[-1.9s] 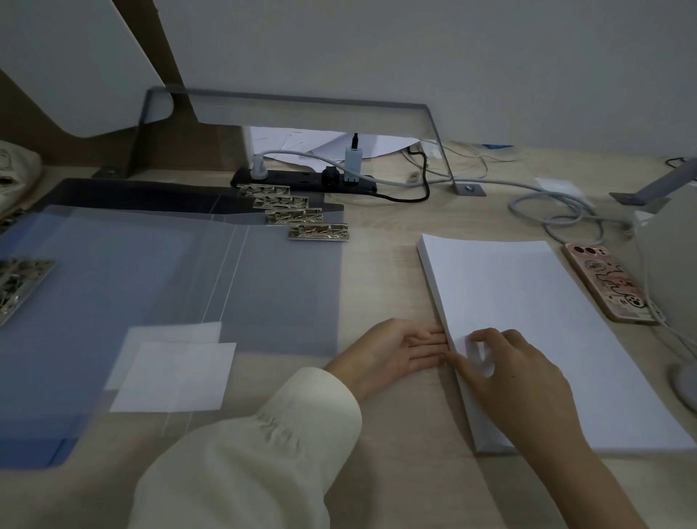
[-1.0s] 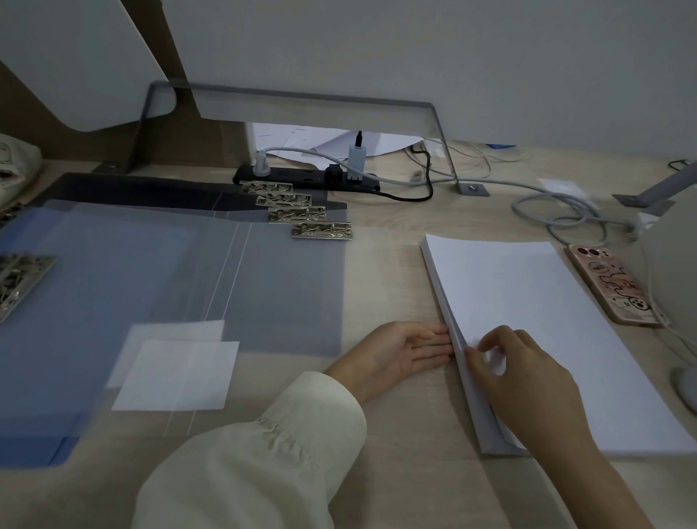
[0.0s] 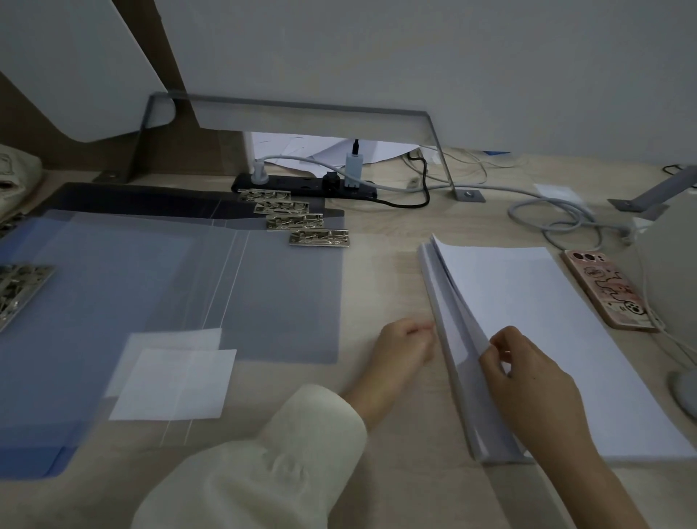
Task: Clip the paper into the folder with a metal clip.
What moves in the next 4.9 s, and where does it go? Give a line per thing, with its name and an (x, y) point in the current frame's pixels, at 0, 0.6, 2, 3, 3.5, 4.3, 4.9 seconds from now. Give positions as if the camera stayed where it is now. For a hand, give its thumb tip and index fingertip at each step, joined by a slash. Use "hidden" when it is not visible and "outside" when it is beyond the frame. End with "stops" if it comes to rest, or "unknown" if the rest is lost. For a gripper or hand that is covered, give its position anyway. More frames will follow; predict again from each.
white paper sheets: (544, 333) (531, 330) (292, 360) (289, 348) (294, 348) (312, 338) (311, 327)
left hand: (422, 335)/(434, 323) (454, 337)/(458, 315) (233, 325)/(228, 347) (235, 323)/(232, 347) (225, 316)/(227, 333) (234, 303)/(230, 327) (231, 292)/(221, 314)
right hand: (487, 344)/(489, 354) (517, 355)/(512, 335) (297, 242)/(297, 236) (295, 235)/(300, 213) (376, 245)/(379, 233) (373, 278)/(369, 288) (370, 260)/(384, 264)

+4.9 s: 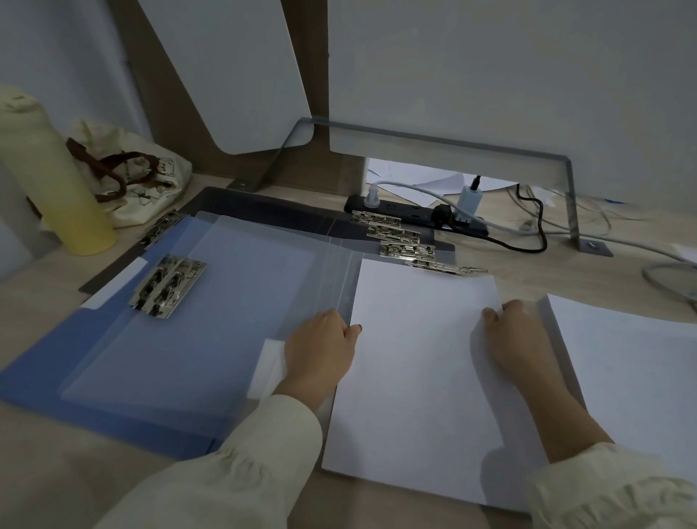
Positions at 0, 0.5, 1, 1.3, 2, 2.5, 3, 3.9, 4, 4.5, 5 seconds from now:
left hand: (356, 315)/(342, 334) (360, 313)/(345, 329) (369, 323)/(379, 293) (396, 340)/(377, 307) (390, 343)/(372, 322) (395, 355)/(379, 316) (637, 461)/(654, 469) (604, 412)/(591, 418) (609, 412)/(608, 421) (621, 426)/(645, 432) (618, 425)/(624, 421)
right hand: (494, 306)/(505, 311) (493, 307)/(510, 312) (477, 305)/(469, 296) (450, 258)/(440, 248) (408, 268)/(408, 251) (481, 321)/(470, 311) (642, 426)/(630, 418) (613, 430)/(630, 404) (620, 427)/(627, 402) (625, 427)/(629, 406) (650, 425)/(643, 432)

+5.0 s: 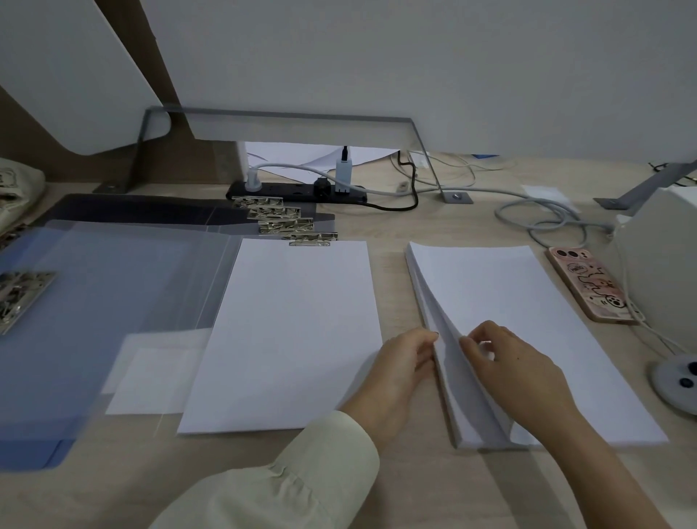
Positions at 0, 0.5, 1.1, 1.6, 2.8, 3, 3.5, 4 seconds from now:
white paper sheets: (528, 330) (518, 327) (342, 291) (158, 310) (143, 338) (143, 344) (135, 334) (112, 331)
translucent folder with metal clips: (198, 321) (198, 321) (198, 321) (198, 321) (3, 408) (11, 413) (22, 401) (250, 312)
left hand: (437, 335)/(447, 331) (468, 345)/(465, 333) (258, 306)/(278, 291) outside outside outside/(13, 359) outside/(20, 279) (14, 285)/(32, 270)
right hand: (462, 329)/(464, 337) (491, 345)/(479, 334) (412, 319)/(401, 300) (217, 328)/(210, 306) (198, 348)/(193, 333) (197, 348)/(193, 335) (197, 347)/(185, 332) (165, 345)/(159, 330)

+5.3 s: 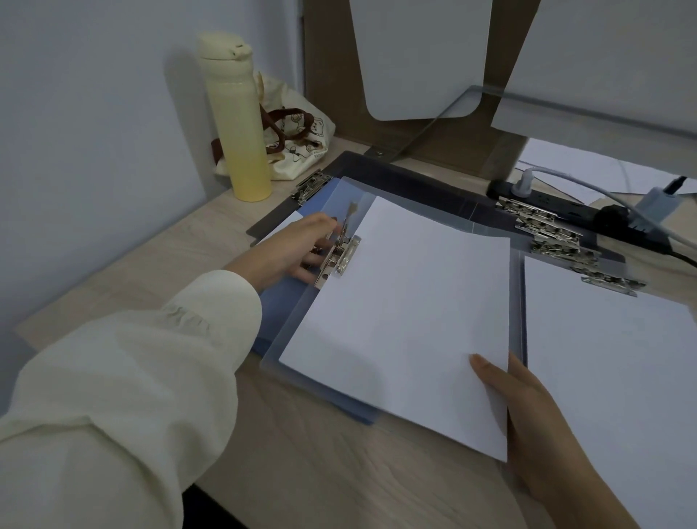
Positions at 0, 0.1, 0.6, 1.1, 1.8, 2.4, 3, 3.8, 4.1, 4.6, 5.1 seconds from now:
white paper sheets: (414, 311) (413, 310) (414, 316) (413, 314) (408, 307) (684, 335) (615, 383) (387, 271) (190, 258) (182, 212) (343, 261)
translucent folder with metal clips: (517, 338) (517, 337) (516, 338) (514, 337) (512, 337) outside (637, 401) (390, 284) (195, 266) (188, 218) (347, 266)
translucent folder with metal clips: hidden hidden hidden hidden hidden (467, 307) (467, 307) (467, 307) (466, 318) (481, 301) (521, 305)
left hand: (338, 221)/(347, 234) (335, 214)/(339, 244) (333, 234)/(341, 272) (330, 284)/(333, 289) (330, 259)/(343, 262) (671, 363)/(662, 319) (583, 393)/(581, 403) (344, 354)/(337, 282) (86, 352)/(58, 289) (50, 325)/(34, 270) (283, 304)/(285, 271)
right hand: (470, 353)/(460, 335) (470, 353)/(464, 333) (468, 356)/(458, 334) (468, 357)/(458, 333) (466, 358)/(470, 352) outside outside (516, 351)/(502, 307) (398, 376)/(430, 323) (464, 389)/(463, 350) (478, 412)/(493, 390)

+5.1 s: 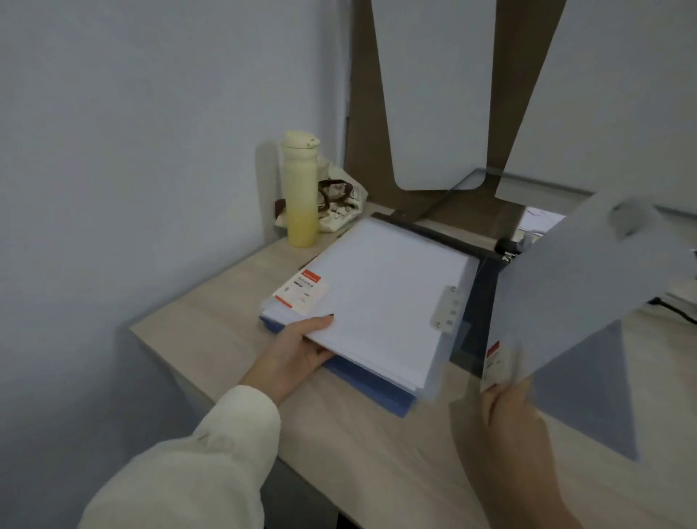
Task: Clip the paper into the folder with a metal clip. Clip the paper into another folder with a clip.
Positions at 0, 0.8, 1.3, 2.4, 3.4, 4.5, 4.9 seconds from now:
translucent folder with metal clips: (523, 333) (483, 341) (487, 351) stops
left hand: (336, 317)/(336, 294) (332, 331)/(321, 315) (326, 353)/(332, 364) outside outside outside outside
right hand: (489, 410)/(502, 395) (454, 472)/(432, 410) (442, 454)/(432, 382) outside outside outside outside

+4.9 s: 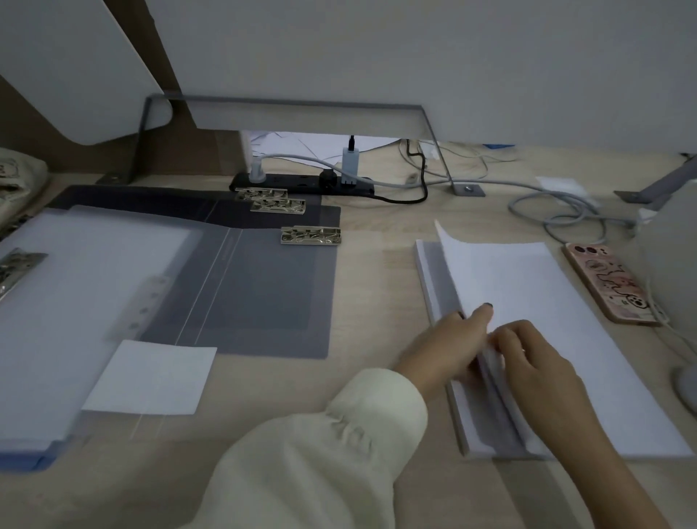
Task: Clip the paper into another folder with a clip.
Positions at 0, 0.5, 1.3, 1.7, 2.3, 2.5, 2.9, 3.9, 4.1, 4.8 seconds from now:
white paper sheets: (550, 327) (433, 320) (288, 361) (268, 357) (264, 357) (277, 359) (298, 338) (305, 325) stops
left hand: (494, 306)/(491, 336) (363, 308)/(371, 289) (210, 336)/(214, 351) (208, 334)/(193, 357) (209, 332)/(183, 357) (210, 338)/(211, 362) (213, 325)/(226, 333) (211, 304)/(206, 318) (208, 305)/(202, 318) (221, 309)/(240, 275)
right hand: (500, 331)/(487, 344) (499, 324)/(526, 288) (293, 261)/(292, 245) (286, 241)/(289, 216) (332, 209)/(333, 204) (367, 222)/(375, 210) (355, 286)/(358, 300) (359, 273)/(376, 271) (353, 274)/(375, 270) (347, 271)/(344, 267)

